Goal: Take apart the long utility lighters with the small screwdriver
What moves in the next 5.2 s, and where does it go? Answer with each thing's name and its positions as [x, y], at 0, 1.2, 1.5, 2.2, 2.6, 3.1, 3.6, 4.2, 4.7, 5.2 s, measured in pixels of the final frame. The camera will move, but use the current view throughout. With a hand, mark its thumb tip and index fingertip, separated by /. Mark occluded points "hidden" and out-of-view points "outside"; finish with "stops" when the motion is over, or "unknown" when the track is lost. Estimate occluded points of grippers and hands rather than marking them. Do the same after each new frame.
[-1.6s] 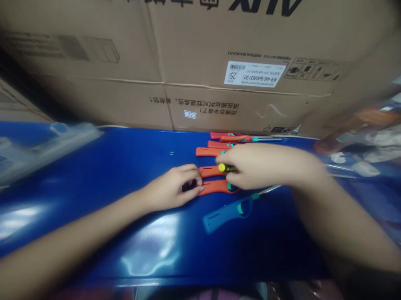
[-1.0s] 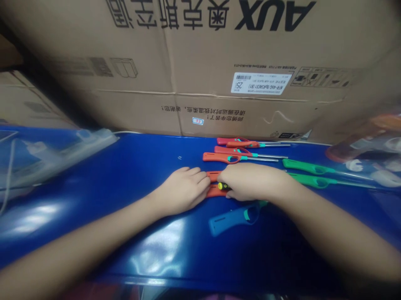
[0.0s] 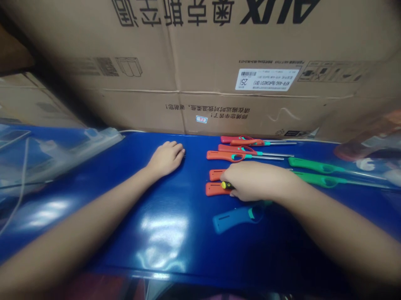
small black and yellow screwdriver: [226, 186] [224, 143] [221, 145] [217, 150] [217, 158] [215, 157] [216, 153] [217, 155] [216, 162] [217, 153]
orange utility lighter: [218, 175] [228, 174] [226, 175] [222, 180] [215, 184] stops
orange utility lighter: [217, 189] [230, 196] stops
left hand: [185, 151]/[180, 157] [213, 184]/[219, 174] [215, 186]/[217, 174] [215, 189]/[217, 178] stops
right hand: [238, 193]/[239, 196] [209, 137]/[209, 130] [205, 141]/[206, 134] [199, 151]/[203, 144] [206, 154]/[208, 152] [210, 162]/[205, 151] [213, 154]/[211, 148] [212, 160]/[207, 148] [208, 166]/[210, 162] [212, 156]/[207, 140]

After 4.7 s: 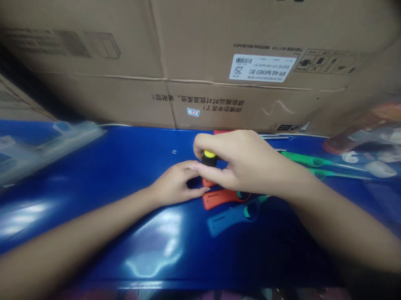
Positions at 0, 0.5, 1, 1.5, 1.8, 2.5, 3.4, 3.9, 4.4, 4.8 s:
small black and yellow screwdriver: [209, 159] [210, 149] [215, 147] [213, 148] [210, 149] [214, 149] [214, 147] [214, 151] [210, 151] [209, 150]
orange utility lighter: [209, 183] [210, 181] [217, 178] [217, 179] [214, 180] [215, 180] [216, 179] [216, 179] [210, 181] [211, 180]
right hand: [200, 164]/[202, 159] [204, 153]/[198, 135] [205, 146]/[201, 135] [200, 149]/[206, 142] [200, 152]/[202, 144] [200, 149]/[207, 139] [208, 148]/[205, 140] [204, 148]/[205, 143] [203, 156]/[203, 148] [204, 152]/[197, 136]

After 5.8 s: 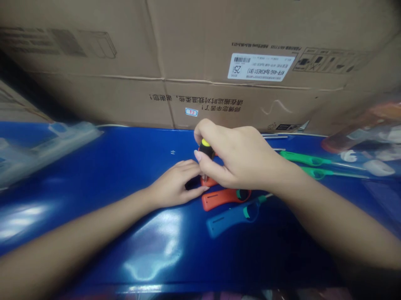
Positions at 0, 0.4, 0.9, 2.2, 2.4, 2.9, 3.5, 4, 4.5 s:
small black and yellow screwdriver: [206, 151] [209, 151] [209, 153] [212, 154] [210, 155] [209, 154] [210, 156] [232, 139] [221, 174]
orange utility lighter: [210, 182] [216, 179] [210, 182] [216, 180] [214, 180] [210, 182] [212, 182] [223, 179] [205, 182]
right hand: [199, 154]/[197, 140] [199, 150]/[202, 143] [202, 157]/[199, 148] [202, 155]/[206, 147] [207, 159]/[197, 143] [204, 163]/[195, 146] [201, 161]/[201, 155] [212, 135]/[226, 140] [216, 187]/[224, 183]

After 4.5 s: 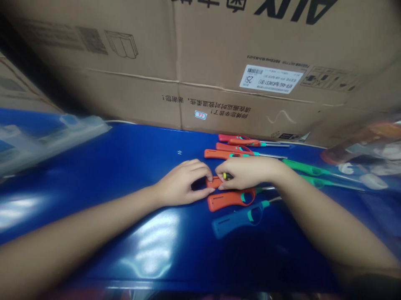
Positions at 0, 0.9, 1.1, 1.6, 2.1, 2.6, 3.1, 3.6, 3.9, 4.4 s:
small black and yellow screwdriver: [227, 177] [223, 179] [222, 178] [222, 177] [223, 178] [223, 178] [233, 174] [266, 187] [263, 186] hidden
orange utility lighter: [216, 182] [221, 184] [221, 183] [221, 182] [219, 182] [217, 181] [229, 178] [229, 178] [232, 179] [228, 174]
orange utility lighter: [231, 199] [231, 199] [231, 199] [231, 199] [231, 199] [231, 199] [231, 199] [231, 199] [226, 194] [218, 199]
blue utility lighter: [237, 220] [237, 220] [237, 220] [237, 220] [237, 220] [237, 220] [237, 220] [237, 220] [234, 214] [228, 189]
left hand: [213, 189]/[212, 184] [216, 183]/[205, 183] [216, 181]/[203, 182] [212, 184]/[205, 183] [194, 146]/[188, 151] [181, 147]/[178, 150] [185, 152]/[187, 148] [179, 156]/[180, 152] [179, 156]/[182, 150] [182, 156]/[184, 149]
right hand: [223, 188]/[230, 185] [229, 186]/[228, 189] [228, 186]/[225, 186] [227, 186]/[227, 187] [228, 185]/[226, 186] [225, 184]/[225, 186] [232, 200]/[224, 178] [281, 213]/[249, 169] [273, 197]/[255, 182] [261, 187]/[255, 183]

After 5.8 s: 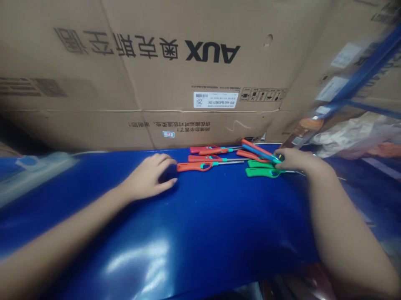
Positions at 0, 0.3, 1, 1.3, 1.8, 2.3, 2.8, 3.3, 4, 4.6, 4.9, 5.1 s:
small black and yellow screwdriver: [280, 157] [281, 157] [278, 158] [269, 163] [251, 172] [230, 183] [229, 185] [227, 176] [223, 181] stops
blue utility lighter: [258, 153] [256, 154] [258, 151] [255, 152] [243, 153] stops
orange utility lighter: [195, 167] [202, 166] [200, 171] [198, 181] [196, 195] [176, 215] [176, 215] [182, 217] [185, 222] [182, 225] stops
red utility lighter: [204, 158] [210, 159] [208, 165] [204, 175] [204, 186] [197, 191] [190, 192] [192, 201] [190, 204] [186, 208] stops
orange utility lighter: [212, 152] [212, 152] [210, 156] [203, 164] [201, 173] [198, 176] [198, 176] [200, 177] [193, 181] [190, 189] stops
pinkish-red utility lighter: [200, 149] [200, 149] [205, 152] [199, 159] [196, 166] [191, 171] stops
left hand: [176, 180]/[176, 167] [205, 175]/[207, 156] [209, 174]/[211, 154] [205, 186]/[206, 162] [206, 199]/[202, 172] [180, 182]/[186, 175] [178, 194]/[183, 186] [181, 229]/[192, 197] [186, 211]/[188, 187] [176, 196]/[185, 184] [172, 194]/[183, 188] [172, 192]/[181, 189]
right hand: [278, 167]/[273, 161] [271, 166]/[271, 157] [270, 165]/[272, 161] [266, 163]/[271, 158] [253, 164]/[254, 156] [225, 187]/[224, 188] [219, 188]/[218, 190] [221, 174]/[213, 166] [216, 182]/[210, 179] [211, 184]/[207, 185] [211, 186]/[210, 186] [214, 189]/[213, 188]

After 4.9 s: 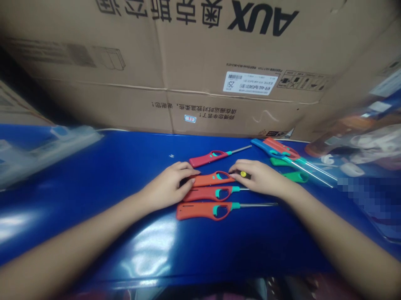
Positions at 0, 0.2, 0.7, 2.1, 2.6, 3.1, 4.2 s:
small black and yellow screwdriver: [245, 175] [247, 176] [242, 174] [246, 167] [255, 174] [260, 171] [266, 159]
orange utility lighter: [206, 211] [206, 211] [206, 211] [207, 214] [214, 211] [220, 210] [218, 211]
red utility lighter: [210, 194] [210, 194] [210, 194] [209, 196] [215, 194] [220, 194] [218, 193]
pinkish-red utility lighter: [209, 158] [209, 158] [209, 158] [212, 168] stops
left hand: [194, 179]/[203, 175] [194, 177]/[201, 175] [193, 174]/[197, 174] [203, 212]/[205, 168] [208, 216]/[207, 171] [216, 215]/[211, 171] [208, 198]/[210, 170]
right hand: [233, 177]/[230, 177] [235, 180]/[233, 178] [231, 179]/[234, 176] [235, 172]/[236, 165] [242, 182]/[236, 163] [249, 173]/[245, 167] [252, 162]/[253, 165]

